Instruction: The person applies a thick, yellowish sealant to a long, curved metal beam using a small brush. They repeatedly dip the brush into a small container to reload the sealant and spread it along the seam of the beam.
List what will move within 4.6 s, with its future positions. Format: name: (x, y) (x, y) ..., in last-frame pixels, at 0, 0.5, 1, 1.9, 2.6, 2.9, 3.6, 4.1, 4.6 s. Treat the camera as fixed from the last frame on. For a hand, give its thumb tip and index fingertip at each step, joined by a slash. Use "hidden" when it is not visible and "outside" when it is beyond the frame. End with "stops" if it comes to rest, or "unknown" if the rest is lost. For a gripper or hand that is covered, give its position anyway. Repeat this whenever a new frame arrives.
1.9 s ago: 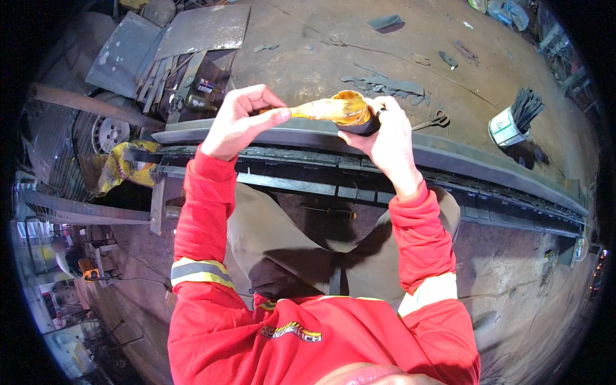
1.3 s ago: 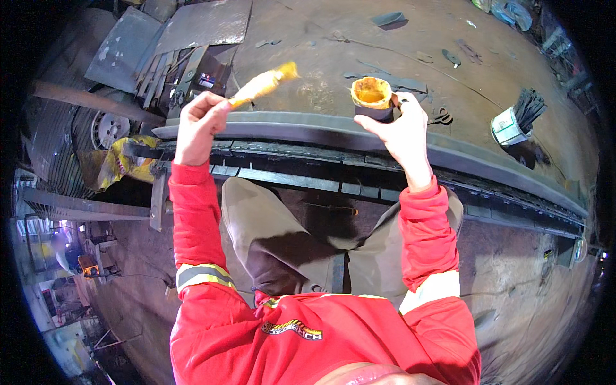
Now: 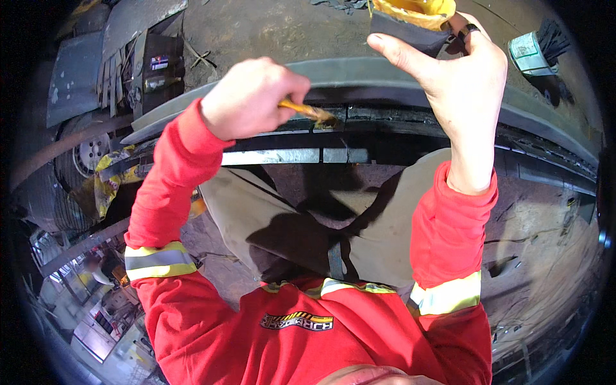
small yellow paintbrush: (308, 111) (317, 114) (308, 104) (293, 104) (313, 103) (294, 106) (271, 103) (301, 113) (306, 148)
small black sealant cup with yellow rim: (411, 21) (409, 24) (410, 30) (415, 34) (413, 31) (412, 29) (403, 28) (401, 29) (393, 28)
left hand: (283, 111)/(287, 99) (301, 111)/(303, 103) (290, 99)/(292, 86) (273, 103)/(276, 93) (296, 100)/(300, 89) (271, 102)/(272, 89) (250, 101)/(253, 91) (282, 110)/(284, 100) (281, 178)/(287, 174)
right hand: (372, 36)/(422, 10) (367, 37)/(418, 10) (376, 42)/(425, 15) (381, 53)/(407, 24) (381, 45)/(419, 16) (378, 44)/(422, 18) (372, 38)/(409, 7) (371, 45)/(414, 14) (366, 36)/(415, 11)

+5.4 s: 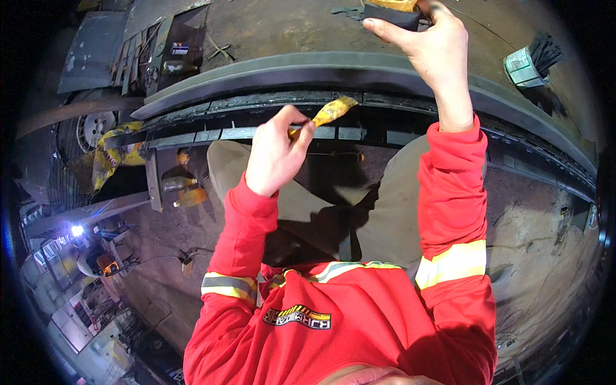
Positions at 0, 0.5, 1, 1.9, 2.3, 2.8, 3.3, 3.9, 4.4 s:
small yellow paintbrush: (324, 116) (297, 125) (280, 132) (238, 133) (293, 138) (231, 126) (237, 132) (215, 134) (219, 133)
small black sealant cup with yellow rim: (393, 12) (386, 12) (383, 14) (382, 12) (384, 14) (381, 18) (381, 20) stops
left hand: (309, 124)/(302, 123) (283, 146)/(279, 142) (267, 151)/(263, 152) (235, 154)/(231, 155) (283, 161)/(278, 157) (233, 152)/(230, 150) (234, 152)/(228, 151) (210, 150)/(207, 153) (226, 163)/(222, 154)
right hand: (373, 22)/(406, 8) (368, 26)/(401, 14) (363, 28)/(401, 10) (360, 33)/(397, 11) (362, 34)/(399, 12) (361, 36)/(393, 19) stops

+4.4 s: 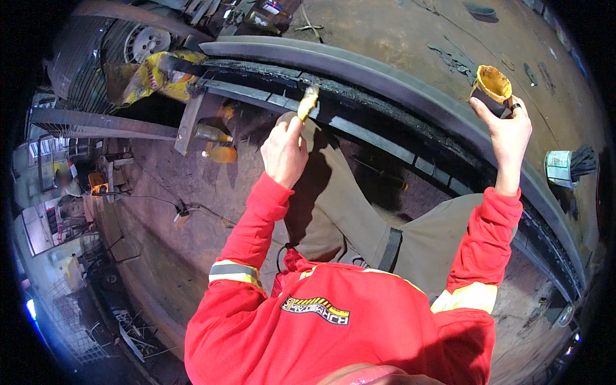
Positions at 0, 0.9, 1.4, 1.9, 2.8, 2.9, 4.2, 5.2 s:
small yellow paintbrush: (305, 107) (279, 92) (278, 95) (420, 147) (403, 149) (400, 145) (285, 94) (401, 148)
left hand: (298, 139)/(300, 128) (275, 111)/(275, 106) (270, 111)/(267, 111) (404, 159)/(402, 155) (382, 174)/(393, 164) (381, 171)/(391, 161) (280, 112)/(274, 108) (386, 173)/(391, 167)
right hand: (474, 99)/(498, 95) (473, 99)/(496, 94) (473, 99)/(496, 93) (482, 94)/(509, 96) (482, 94)/(509, 90) (480, 92)/(508, 87) (471, 100)/(497, 93) (474, 96)/(504, 87)

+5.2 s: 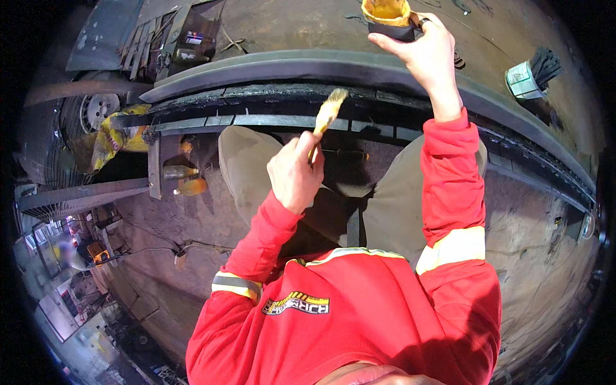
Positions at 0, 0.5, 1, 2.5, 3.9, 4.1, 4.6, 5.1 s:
small yellow paintbrush: (324, 118) (358, 115) (307, 126) (231, 117) (224, 100) (234, 96) (296, 90) (294, 94)
small black sealant cup with yellow rim: (389, 19) (403, 26) (406, 28) (429, 67) (421, 54) (410, 59) (359, 88) (347, 95)
left hand: (320, 148)/(320, 141) (346, 142)/(341, 135) (299, 148)/(294, 139) (240, 131)/(247, 122) (236, 115)/(242, 108) (244, 113)/(249, 107) (266, 97)/(265, 86) (269, 96)/(264, 90)
right hand: (373, 38)/(405, 16) (387, 41)/(422, 23) (389, 42)/(420, 26) (405, 76)/(429, 62) (399, 70)/(426, 52) (386, 76)/(415, 56) (352, 111)/(364, 74) (344, 116)/(353, 80)

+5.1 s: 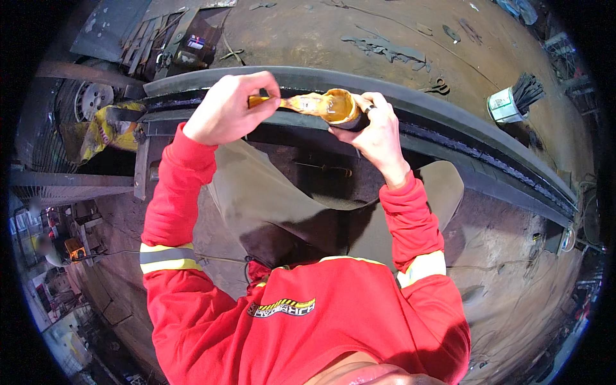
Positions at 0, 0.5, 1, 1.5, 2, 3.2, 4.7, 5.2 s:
small yellow paintbrush: (298, 104) (299, 107) (295, 104) (277, 98) (284, 81) (302, 115) (219, 95) (283, 110)
small black sealant cup with yellow rim: (344, 111) (342, 110) (345, 110) (356, 102) (352, 105) (378, 96) stops
left hand: (276, 103)/(272, 96) (277, 114)/(274, 104) (274, 114)/(270, 109) (257, 116)/(253, 110) (263, 105)/(259, 100) (296, 133)/(291, 129) (220, 108)/(218, 111) (274, 125)/(268, 123)
right hand: (338, 130)/(350, 97) (337, 128)/(350, 96) (339, 129)/(354, 98) (346, 120)/(366, 99) (341, 123)/(363, 102) (361, 111)/(385, 94) stops

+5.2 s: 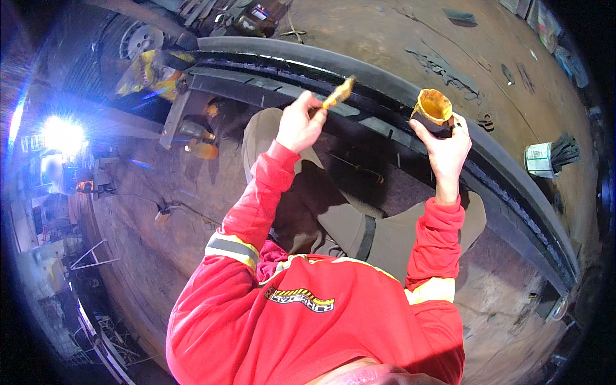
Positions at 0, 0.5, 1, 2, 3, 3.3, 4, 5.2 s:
small yellow paintbrush: (334, 98) (298, 89) (344, 101) (362, 105) (331, 90) (396, 99) (380, 105) (338, 11)
small black sealant cup with yellow rim: (432, 113) (434, 111) (440, 109) (443, 109) (430, 111) (416, 115) (414, 114) (421, 110)
left hand: (322, 110)/(316, 107) (298, 100)/(291, 98) (333, 116)/(327, 112) (348, 115)/(347, 109) (320, 103)/(315, 101) (366, 91)/(376, 81) (357, 101)/(355, 93) (303, 29)/(308, 28)
right hand: (413, 122)/(440, 113) (415, 119)/(442, 112) (420, 117)/(447, 113) (423, 115)/(450, 112) (414, 122)/(441, 106) (405, 129)/(428, 103) (403, 128)/(426, 103) (405, 122)/(431, 111)

